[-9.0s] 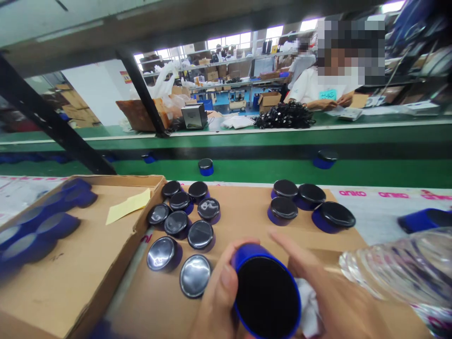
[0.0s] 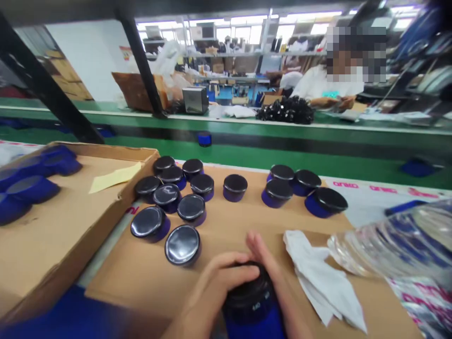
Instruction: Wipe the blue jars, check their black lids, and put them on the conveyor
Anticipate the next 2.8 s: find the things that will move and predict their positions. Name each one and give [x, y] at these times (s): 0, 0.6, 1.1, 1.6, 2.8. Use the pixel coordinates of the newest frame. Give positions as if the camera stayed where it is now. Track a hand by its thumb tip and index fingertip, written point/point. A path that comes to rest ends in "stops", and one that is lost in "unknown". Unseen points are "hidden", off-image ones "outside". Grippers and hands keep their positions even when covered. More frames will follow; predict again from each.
blue jar with black lid: [253, 306] [239, 307] [241, 307] [243, 317] [243, 315]
right hand: [267, 264]/[254, 232] [248, 294]/[236, 268] [249, 269]/[243, 252] [264, 262]/[254, 262] [262, 296]/[246, 277]

